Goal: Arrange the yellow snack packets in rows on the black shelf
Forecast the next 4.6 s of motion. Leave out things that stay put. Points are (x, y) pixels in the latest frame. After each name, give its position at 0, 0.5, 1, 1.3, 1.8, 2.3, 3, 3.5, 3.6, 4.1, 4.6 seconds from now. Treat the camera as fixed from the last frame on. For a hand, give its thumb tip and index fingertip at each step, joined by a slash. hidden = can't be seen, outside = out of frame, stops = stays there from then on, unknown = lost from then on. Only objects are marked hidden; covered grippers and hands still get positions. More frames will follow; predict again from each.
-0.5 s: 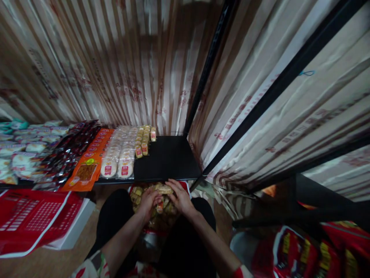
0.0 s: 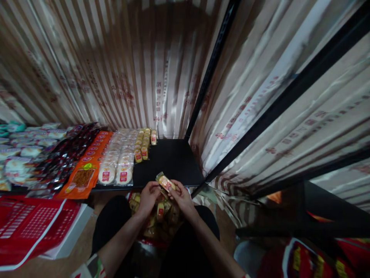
yellow snack packet with red label: (165, 184) (164, 165) (159, 145) (156, 141) stops
left hand: (162, 187)/(160, 185) (161, 166)/(161, 165) (161, 153)/(161, 148) (159, 148)/(158, 144) (157, 147)/(157, 144) (157, 151)/(159, 149) (159, 199)/(164, 201) (159, 212)/(164, 215) (159, 211)/(164, 214) (158, 203)/(158, 191) (156, 198)/(156, 192)
right hand: (169, 188)/(169, 182) (165, 169)/(165, 166) (160, 149)/(159, 149) (158, 146)/(156, 144) (158, 145)/(156, 140) (159, 150)/(159, 146) (164, 193)/(160, 191) (167, 197)/(166, 193) (167, 196)/(166, 193) (164, 198)/(164, 195) (168, 199)/(163, 196)

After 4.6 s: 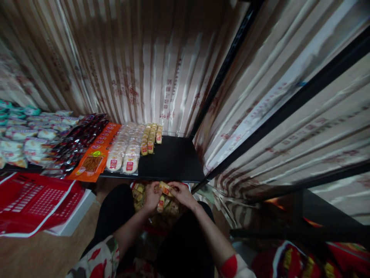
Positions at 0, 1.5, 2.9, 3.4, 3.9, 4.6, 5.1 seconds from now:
yellow snack packet with red label: (165, 188) (161, 145) (158, 142) stops
left hand: (159, 190)/(159, 184) (163, 152)/(163, 148) (161, 147)/(161, 145) (161, 166)/(165, 160) (155, 195)/(159, 194) unknown
right hand: (170, 190)/(166, 187) (163, 148)/(163, 147) (161, 145)/(160, 142) (166, 159)/(164, 155) (162, 190)/(157, 188) (163, 189)/(158, 186) (164, 192)/(162, 187)

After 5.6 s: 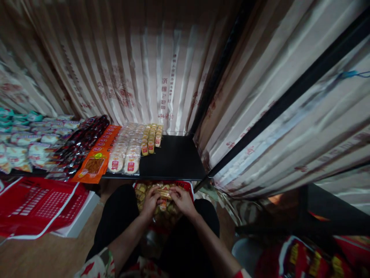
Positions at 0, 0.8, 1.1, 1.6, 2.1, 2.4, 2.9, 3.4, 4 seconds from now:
yellow snack packet with red label: (165, 192) (167, 183) (167, 178) (164, 154) (161, 143) (160, 142) (161, 143) (160, 145) (159, 142)
left hand: (160, 194)/(159, 187) (162, 182)/(166, 177) (161, 177)/(168, 173) (161, 166)/(166, 156) (161, 160)/(162, 149) (161, 159)/(160, 148) stops
right hand: (171, 192)/(168, 191) (170, 177)/(166, 180) (168, 177)/(165, 176) (164, 156)/(164, 154) (162, 145)/(163, 143) (161, 144)/(161, 142) (165, 143)/(162, 145) (161, 147)/(162, 144) (160, 144)/(160, 143)

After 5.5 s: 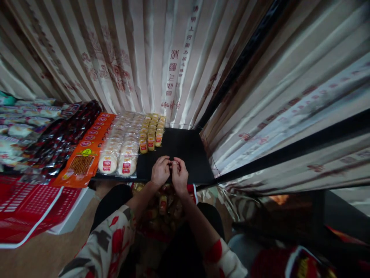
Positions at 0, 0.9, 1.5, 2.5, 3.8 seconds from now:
yellow snack packet with red label: hidden (164, 201) (169, 201) (163, 148) (158, 140)
left hand: (165, 166)/(171, 164) (160, 205)/(163, 193) (165, 202)/(175, 185) (157, 168)/(162, 153) (159, 158)/(161, 147)

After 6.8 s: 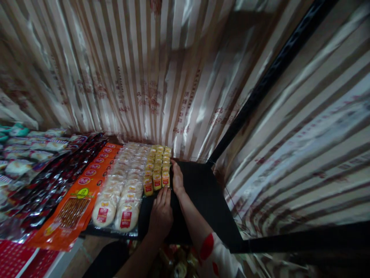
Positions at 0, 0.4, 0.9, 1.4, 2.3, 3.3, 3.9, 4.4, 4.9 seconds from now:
yellow snack packet with red label: hidden hidden hidden hidden hidden (169, 265) (180, 237) (187, 197) (181, 166)
left hand: (166, 207)/(170, 191) (166, 206)/(169, 190) (167, 208)/(172, 197) outside/(176, 277) outside/(146, 276) outside/(170, 263) (184, 252)/(182, 235) (182, 216)/(183, 204) unknown
right hand: (175, 165)/(171, 161) (166, 174)/(168, 167) (175, 187)/(176, 180) (178, 264)/(173, 255) outside (183, 273)/(181, 264) (182, 256)/(180, 244) (189, 204)/(187, 200) (184, 170)/(185, 168)

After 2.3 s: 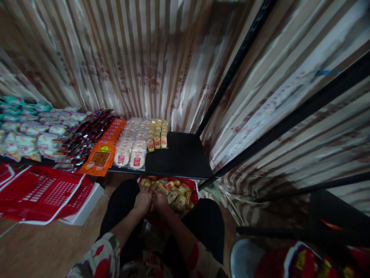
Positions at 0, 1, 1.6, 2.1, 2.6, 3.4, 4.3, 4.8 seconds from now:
yellow snack packet with red label: hidden (167, 180) (174, 164) (180, 149) (177, 134) (172, 128) stops
left hand: (150, 196)/(154, 193) (169, 184)/(168, 180) (176, 168)/(175, 165) (176, 157)/(177, 152) unknown
right hand: (154, 197)/(150, 196) (175, 178)/(174, 179) (175, 170)/(174, 169) (181, 152)/(180, 152) (179, 136)/(180, 135) (175, 130)/(174, 131) (180, 144)/(178, 141) (176, 178)/(171, 173)

